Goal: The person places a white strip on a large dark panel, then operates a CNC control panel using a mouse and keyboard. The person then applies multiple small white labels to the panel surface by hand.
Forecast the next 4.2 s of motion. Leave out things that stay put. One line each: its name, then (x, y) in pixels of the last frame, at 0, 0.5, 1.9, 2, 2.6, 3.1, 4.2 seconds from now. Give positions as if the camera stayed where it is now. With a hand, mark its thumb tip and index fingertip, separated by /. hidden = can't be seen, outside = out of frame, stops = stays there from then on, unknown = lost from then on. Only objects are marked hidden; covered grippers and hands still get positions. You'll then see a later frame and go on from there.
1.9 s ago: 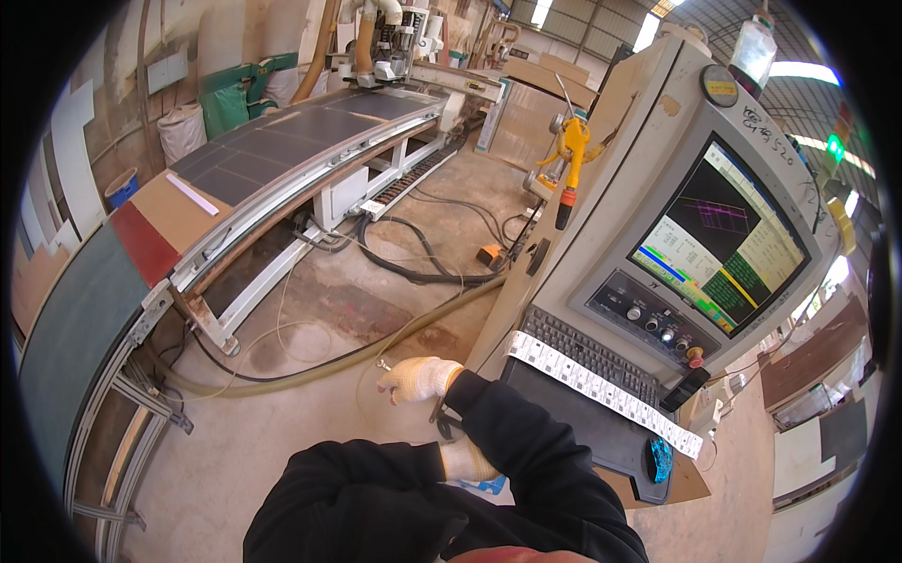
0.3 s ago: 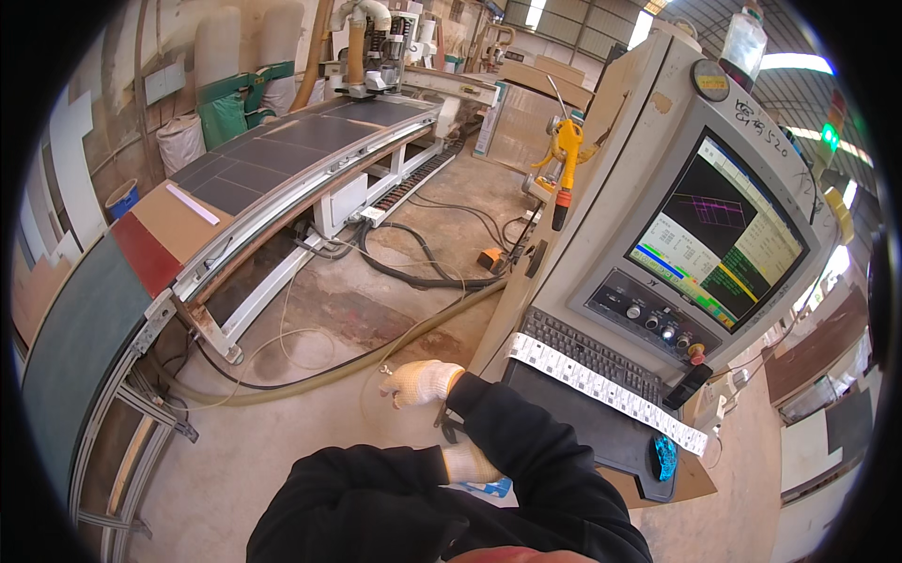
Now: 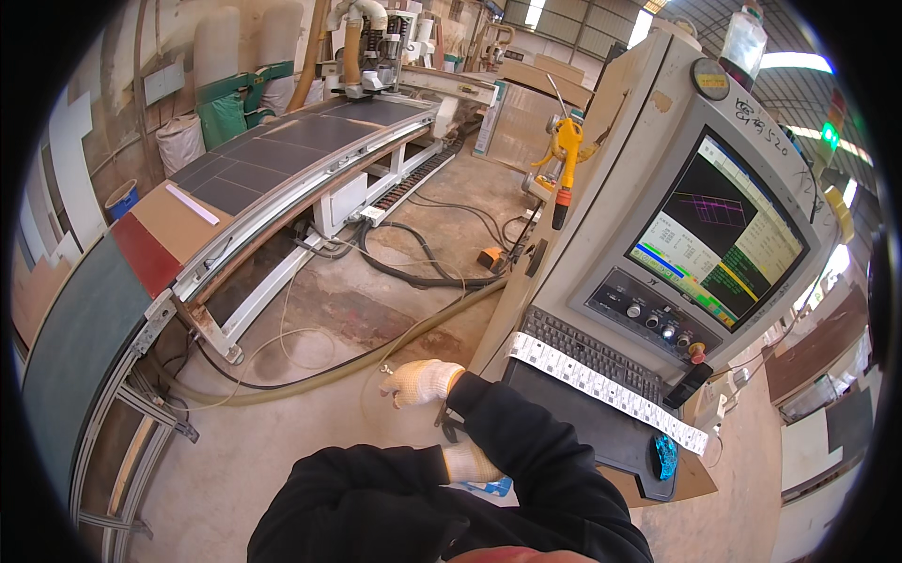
left hand: (511, 462)/(522, 447) (511, 454)/(523, 438) (510, 452)/(521, 443) (510, 452)/(521, 444) (509, 450)/(521, 444) (508, 443)/(520, 440) (495, 429)/(507, 424)

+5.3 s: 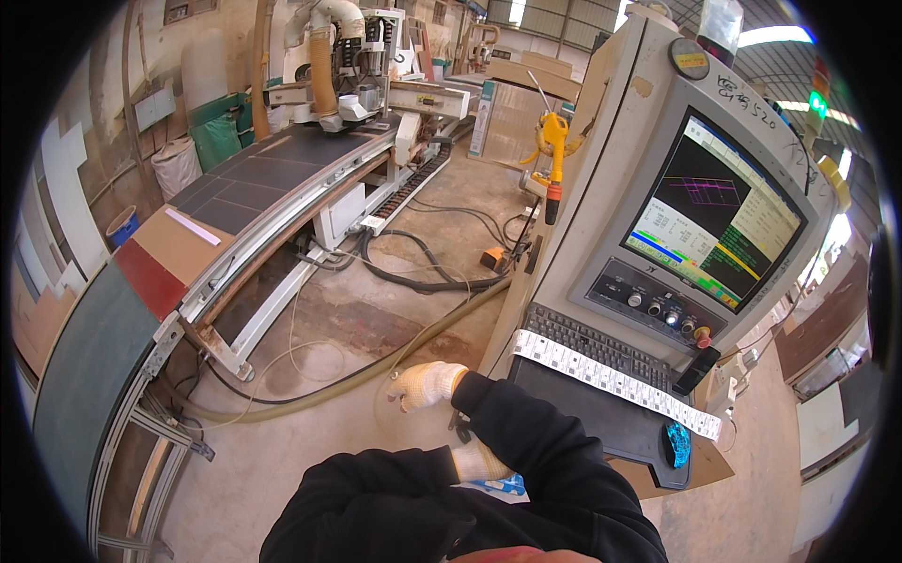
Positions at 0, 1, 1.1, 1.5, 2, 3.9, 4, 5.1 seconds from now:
long white strip of printed labels: (616, 381) (616, 381) (616, 381) (616, 381) (616, 381) (616, 381) (616, 381) (556, 389)
left hand: (521, 452)/(534, 445) (520, 440)/(535, 433) (522, 451)/(539, 441) (518, 455)/(534, 446) (522, 462)/(534, 449) (523, 463)/(539, 443) (521, 464)/(538, 444) (429, 344)/(466, 341)
right hand: (406, 409)/(394, 398) (406, 410)/(395, 400) (407, 409)/(394, 399) (407, 406)/(392, 398) (407, 408)/(393, 398) (415, 345)/(415, 336) (420, 337)/(420, 328) (469, 380)/(465, 370)

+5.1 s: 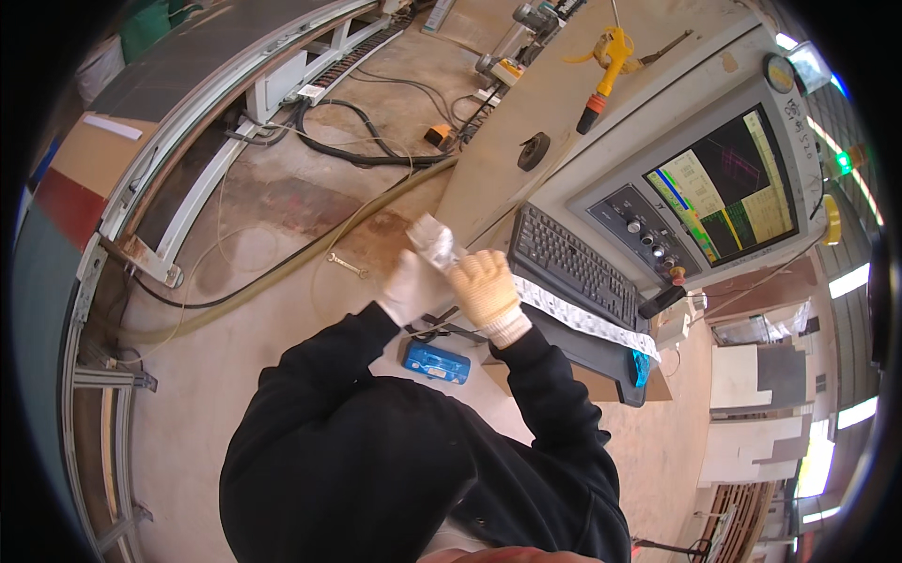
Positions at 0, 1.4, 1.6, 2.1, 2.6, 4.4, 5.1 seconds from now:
long white strip of printed labels: (543, 298) (254, 190) (284, 167) (284, 162) (278, 128) (370, 52) (357, 26)
yellow air blow gun: (615, 56) (679, 63) outside (311, 113) (318, 80) (372, 18) (396, 2)
left hand: (405, 236)/(451, 237) (259, 191)/(263, 191) (290, 161)/(295, 163) (291, 153)/(294, 154) (285, 119)/(288, 122) (372, 40)/(375, 41) (359, 23)/(362, 26)
right hand: (457, 283)/(453, 272) (622, 95)/(632, 89) (551, 39)/(554, 41) (334, 127)/(317, 124) (315, 87)/(323, 87) (369, 20)/(369, 23) (392, 5)/(396, 8)

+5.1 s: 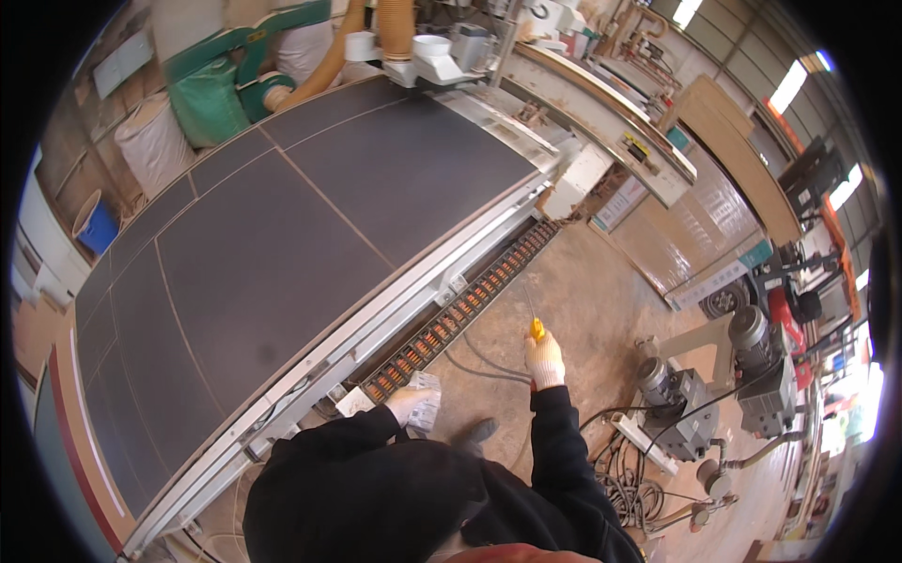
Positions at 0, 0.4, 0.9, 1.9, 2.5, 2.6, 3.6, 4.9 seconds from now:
long white strip of printed labels: (423, 403) (479, 344) (535, 305) (509, 501) (587, 518) (591, 522) (599, 529) (410, 437)
yellow air blow gun: (537, 331) (594, 302) (628, 291) (424, 260) (408, 323) (408, 333) (429, 323) (530, 258)
left hand: (430, 390)/(436, 395) (481, 343)/(484, 343) (540, 298)/(541, 298) (520, 489)/(516, 491) (591, 529)/(591, 532) (598, 536)/(597, 537) outside (413, 441)/(408, 455)
right hand: (526, 336)/(533, 338) (587, 308)/(585, 309) (622, 294)/(621, 296) (428, 269)/(429, 269) (413, 335)/(413, 333) (412, 350)/(412, 348) (434, 339)/(427, 334) (522, 269)/(524, 265)

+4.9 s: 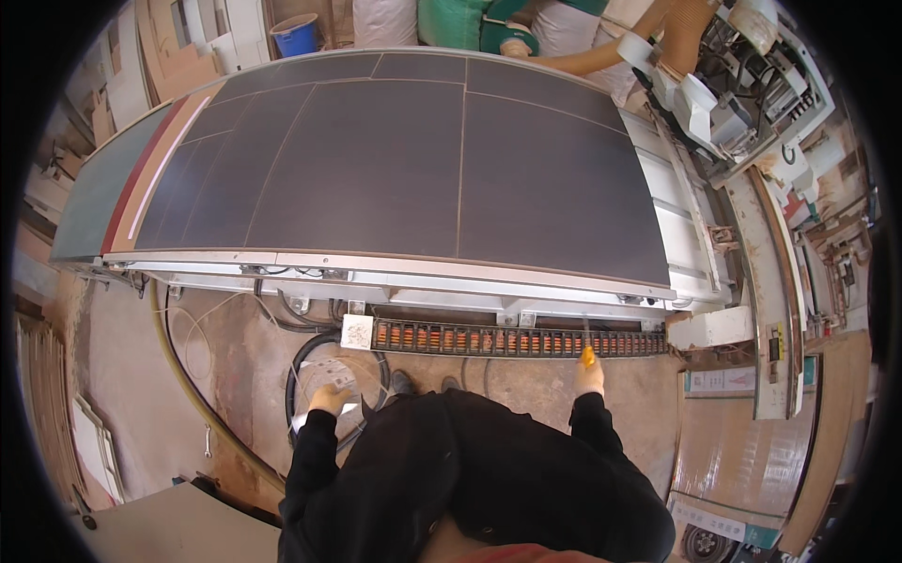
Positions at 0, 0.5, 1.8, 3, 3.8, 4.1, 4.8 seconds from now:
long white strip of printed labels: (352, 387) (361, 350) (334, 448) (453, 406) (535, 363) (521, 361) (415, 328)
yellow air blow gun: (588, 358) (521, 381) (475, 167) (645, 355) (564, 296) (472, 321) (400, 531)
left hand: (349, 391)/(338, 396) (369, 378)/(361, 379) (373, 458)/(368, 469) (466, 421)/(463, 416) (547, 392)/(533, 390) (525, 375)/(515, 369) (425, 344)/(423, 324)
right hand: (573, 360)/(579, 358) (510, 384)/(519, 378) (471, 172)/(479, 174) (637, 357)/(635, 355) (558, 308)/(556, 308) (471, 336)/(468, 329) (505, 414)/(493, 408)

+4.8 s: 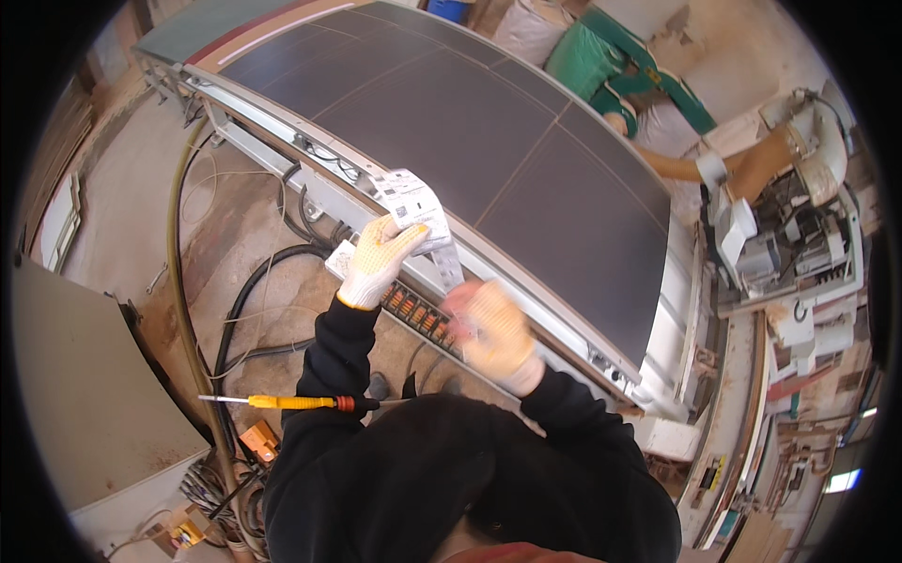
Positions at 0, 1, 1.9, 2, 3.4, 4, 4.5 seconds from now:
long white strip of printed labels: (423, 218) (555, 253) (573, 258) (576, 243) (586, 214) (591, 257) (551, 277)
yellow air blow gun: (282, 403) (442, 388) (512, 307) (543, 293) (626, 255) (570, 361) (540, 405)
small white label: hidden (568, 227) (607, 245) (614, 230) (626, 174) stops
small white label: hidden hidden hidden hidden (635, 183) (653, 233) (613, 251)
left hand: (423, 235)/(430, 222) (554, 259)/(551, 243) (570, 261)/(575, 256) (574, 247)/(578, 243) (588, 209)/(576, 200) (585, 231)/(588, 236) (541, 256)/(543, 261)
right hand: (456, 328)/(451, 310) (570, 249)/(579, 220) (601, 249)/(598, 252) (611, 234)/(608, 236) (586, 204)/(578, 185) (594, 250)/(589, 235) (558, 272)/(552, 263)

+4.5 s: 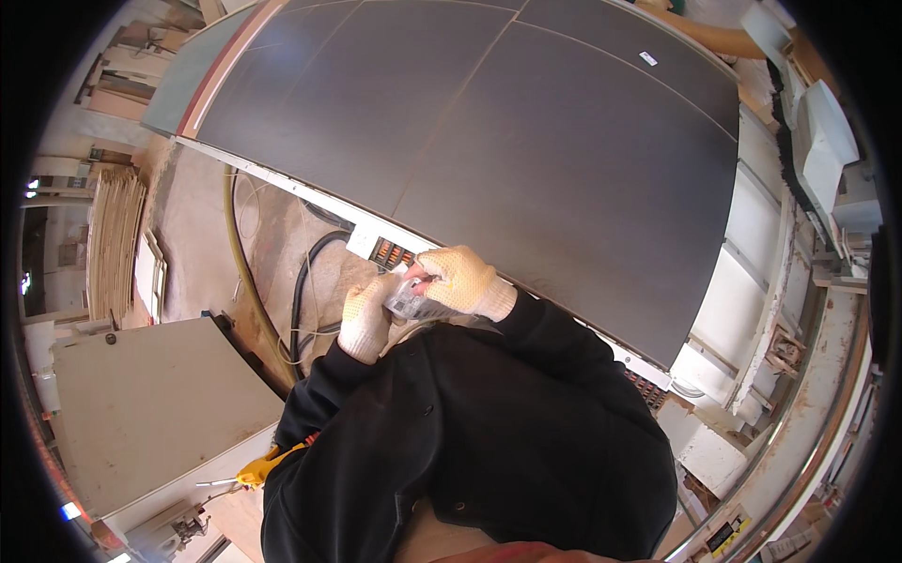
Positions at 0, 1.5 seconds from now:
long white strip of printed labels: (409, 298) (243, 300)
yellow air blow gun: (259, 469) (201, 434)
small white label: (410, 286) (294, 252)
left hand: (388, 275)/(405, 274) (227, 292)/(236, 280)
right hand: (414, 291)/(411, 278) (243, 294)/(225, 283)

